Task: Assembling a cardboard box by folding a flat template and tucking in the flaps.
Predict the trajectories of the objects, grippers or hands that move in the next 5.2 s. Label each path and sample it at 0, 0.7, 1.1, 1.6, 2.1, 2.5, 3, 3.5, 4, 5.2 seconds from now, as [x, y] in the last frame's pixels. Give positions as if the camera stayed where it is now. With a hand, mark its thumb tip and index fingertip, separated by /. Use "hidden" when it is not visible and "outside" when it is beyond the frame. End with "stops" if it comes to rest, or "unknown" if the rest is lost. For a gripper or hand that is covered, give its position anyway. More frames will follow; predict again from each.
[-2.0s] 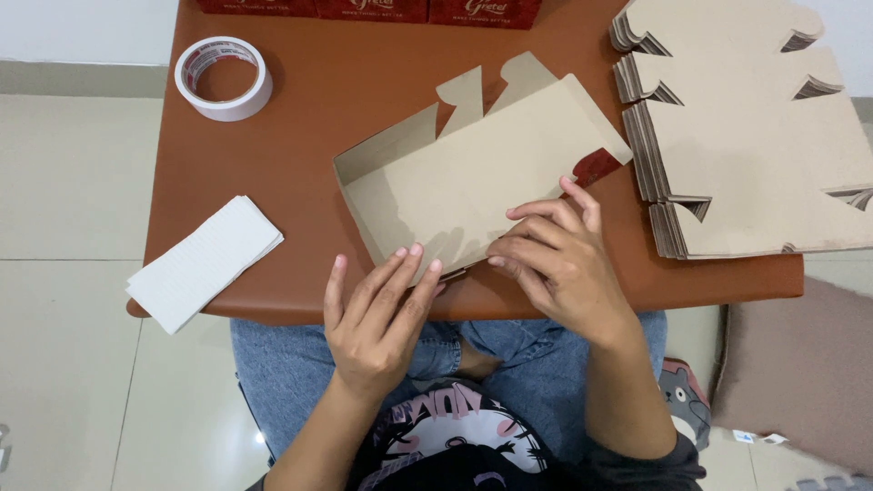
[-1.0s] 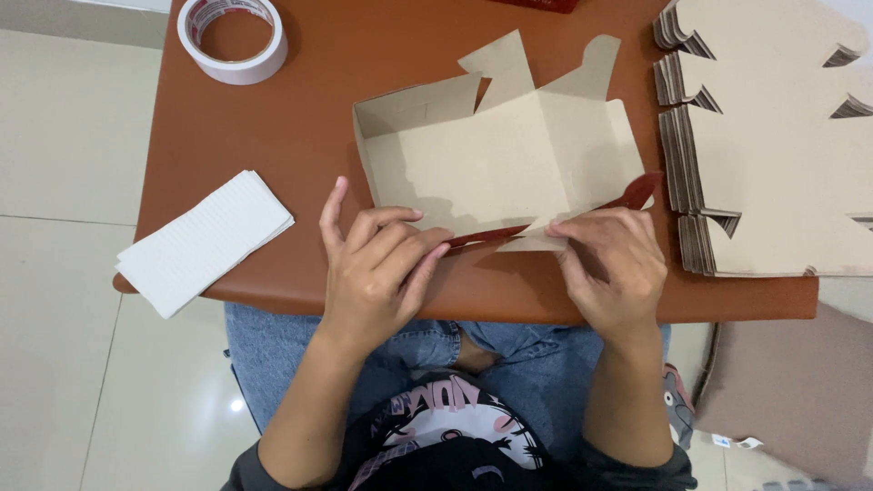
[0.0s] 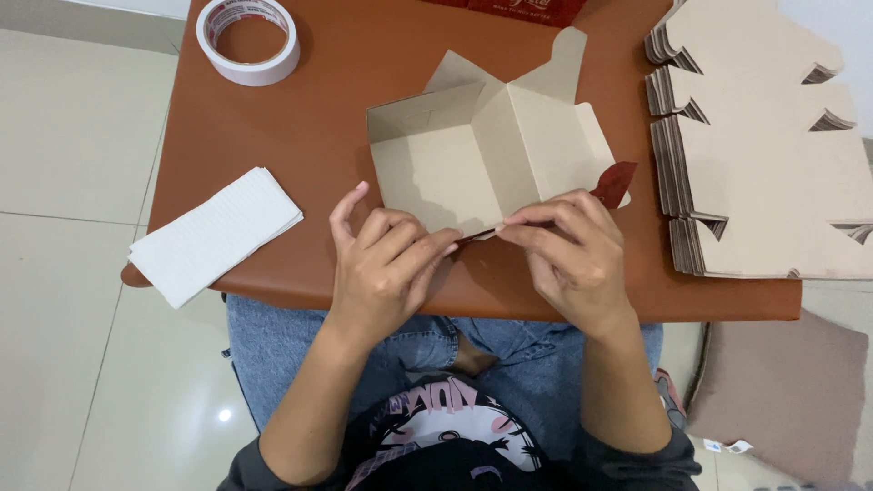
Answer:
red and kraft cardboard box: [484, 157] [485, 150] [490, 148] [488, 199] [495, 155] [501, 152] [484, 152] [479, 150] [481, 149] [501, 172]
left hand: [450, 235]/[456, 234] [464, 231]/[465, 236] [469, 234]/[471, 228] [478, 325]/[461, 275] [581, 274]/[577, 261] [487, 248]/[501, 240] [469, 217]/[482, 226] [484, 213]/[505, 224] [505, 223]/[538, 209] [455, 260]/[451, 255]
right hand: [537, 216]/[501, 233] [534, 214]/[500, 228] [501, 220]/[492, 232] [566, 269]/[555, 268] [520, 312]/[556, 234] [543, 260]/[554, 261] [533, 259]/[549, 260] [537, 258]/[550, 259] [535, 258]/[548, 260] [558, 261]/[548, 257]

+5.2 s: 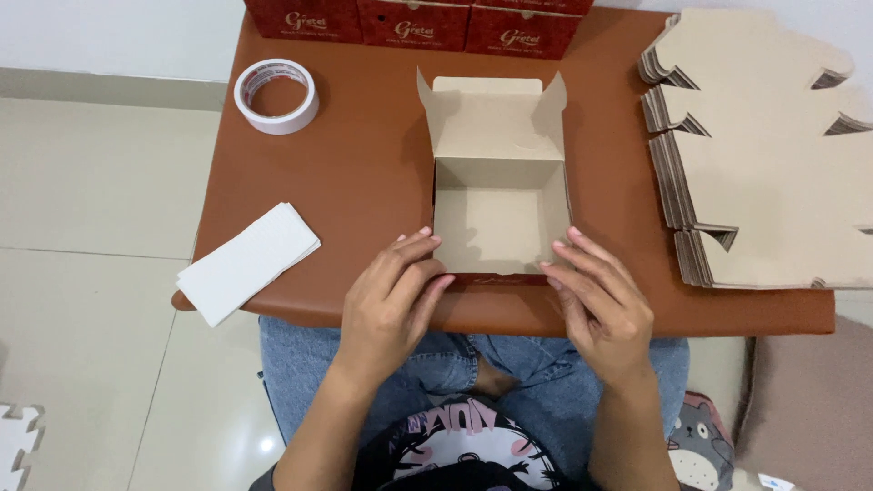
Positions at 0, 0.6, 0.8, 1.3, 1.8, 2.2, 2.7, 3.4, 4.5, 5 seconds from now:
red and kraft cardboard box: [499, 194] [504, 187] [503, 190] [507, 182] [507, 182] [507, 182] [507, 182] [507, 182] [507, 182] [507, 170]
white folded paper napkin: [248, 262] [248, 262] [248, 262] [256, 255] [260, 254] [251, 252] [240, 247] [517, 208] [500, 213] [500, 213]
left hand: [450, 275]/[445, 270] [449, 267]/[443, 262] [446, 281]/[432, 256] [244, 275]/[209, 246] [241, 273]/[212, 248] [216, 276]/[183, 238] [197, 281]/[198, 256] [452, 190]/[467, 175] [439, 126]/[424, 147] [413, 107]/[446, 94]
right hand: [549, 273]/[538, 269] [547, 265]/[537, 262] [541, 281]/[554, 251] [283, 239]/[267, 213] [284, 237]/[285, 233] [294, 240]/[291, 237] [281, 246]/[245, 217] [575, 193]/[567, 174] [608, 118]/[610, 97] [619, 104]/[598, 89]

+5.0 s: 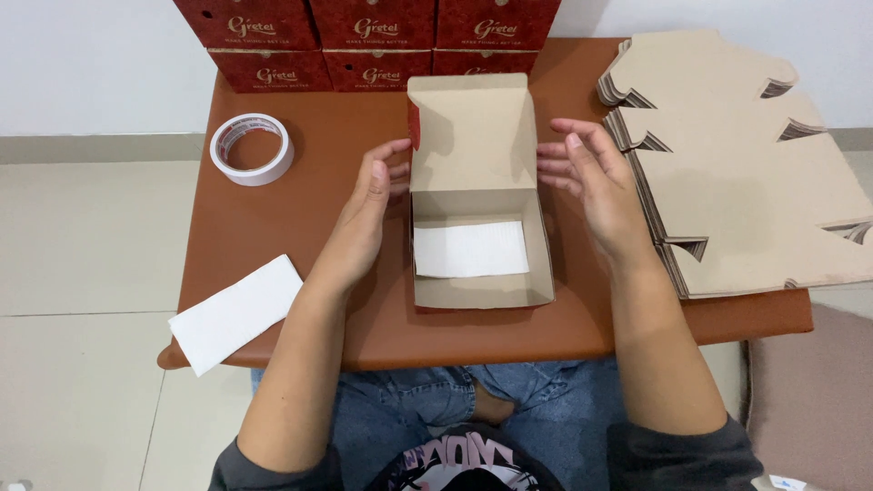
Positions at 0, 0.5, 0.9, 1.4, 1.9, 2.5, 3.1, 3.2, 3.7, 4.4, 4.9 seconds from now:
red and kraft cardboard box: [477, 205] [487, 222] [493, 242] [493, 243] [487, 245] [481, 244] [482, 244] [482, 246] [478, 252] outside outside
left hand: [375, 160]/[409, 141] [421, 212]/[408, 200] [424, 279]/[441, 214] [472, 338]/[468, 262] [460, 314]/[470, 287] [458, 308]/[460, 282] [456, 309]/[457, 277] [456, 311]/[457, 279] [446, 330]/[412, 280] outside outside
right hand: [576, 136]/[556, 122] [586, 174]/[566, 161] [563, 245]/[551, 199] [560, 293]/[555, 243] [553, 284]/[545, 265] [543, 284]/[535, 270] [542, 290]/[532, 271] [543, 298]/[534, 276] [538, 319]/[535, 278] outside outside

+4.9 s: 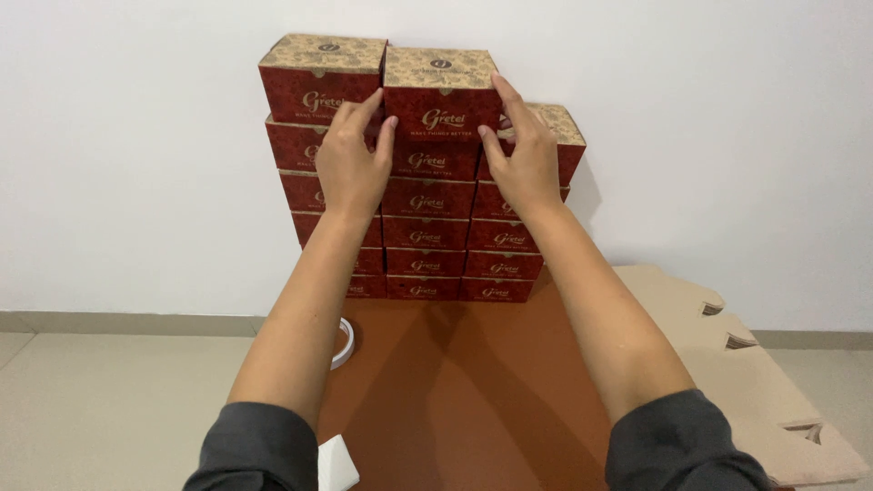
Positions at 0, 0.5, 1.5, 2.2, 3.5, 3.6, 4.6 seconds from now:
red and kraft flat box template: [716, 368] [716, 368] [716, 368] [716, 368] [716, 368] [716, 368] [692, 370]
left hand: [392, 118]/[379, 90] [383, 120]/[369, 87] [496, 480]/[491, 435] [493, 483]/[488, 439] [610, 487]/[610, 447] [657, 474]/[652, 443] outside/[677, 442]
right hand: [483, 128]/[493, 76] [471, 122]/[483, 71] [523, 485]/[516, 439] [523, 485]/[521, 441] [652, 459]/[672, 410] [662, 480]/[675, 423] [693, 490]/[687, 443]

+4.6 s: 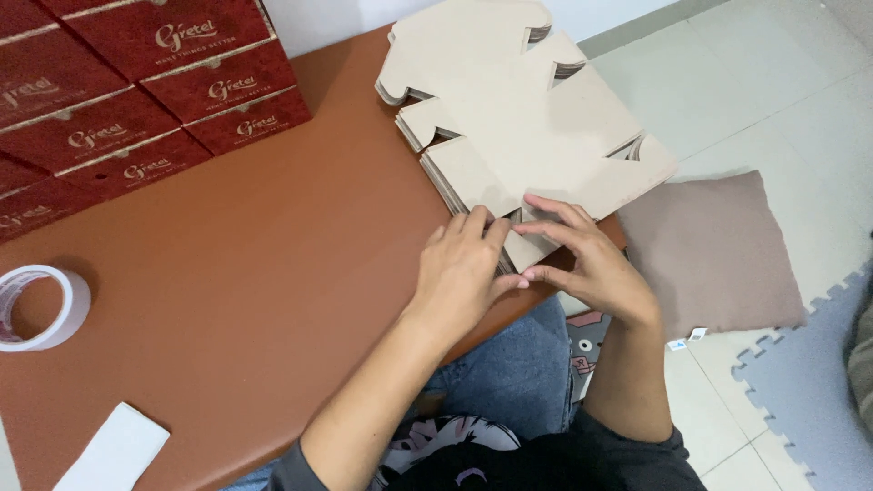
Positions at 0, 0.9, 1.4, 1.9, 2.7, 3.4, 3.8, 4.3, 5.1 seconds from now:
red and kraft flat box template: [521, 130] [374, 316] [296, 300] [300, 266] [290, 271] [292, 270] [294, 273] [328, 339] [325, 285]
left hand: [514, 286]/[505, 230] [318, 486]/[337, 464] [264, 484]/[250, 458] [247, 389]/[233, 385] [255, 405]/[250, 354] [323, 397]/[293, 341] [325, 446]/[235, 360] outside/[261, 451] [235, 360]/[211, 375]
right hand: [521, 278]/[512, 229] [497, 375]/[464, 368] [395, 387]/[365, 385] [359, 335]/[342, 306] [280, 435]/[265, 366] [315, 394]/[303, 339] [380, 361]/[371, 294] [439, 382]/[421, 370] [388, 277]/[409, 270]

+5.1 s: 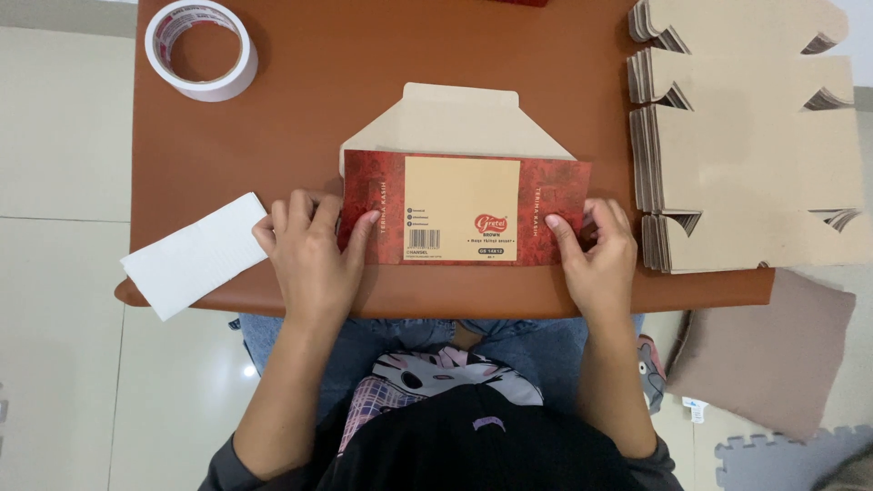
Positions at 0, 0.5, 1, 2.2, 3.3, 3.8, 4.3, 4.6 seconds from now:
red and kraft flat box template: [464, 188] [454, 182] [452, 172] [458, 183] [468, 257] [470, 210] [463, 209] [459, 211]
left hand: [374, 216]/[346, 218] [426, 235]/[423, 179] [404, 229]/[390, 169] [422, 199]/[360, 124] [386, 297]/[406, 276] [401, 200]/[376, 133] [394, 217]/[404, 178] [395, 218]/[398, 169]
right hand: [551, 216]/[574, 220] [500, 250]/[512, 199] [417, 250]/[413, 186] [516, 205]/[552, 146] [578, 299]/[524, 257] [532, 206]/[599, 141] [407, 268]/[435, 200] [418, 220]/[424, 160]

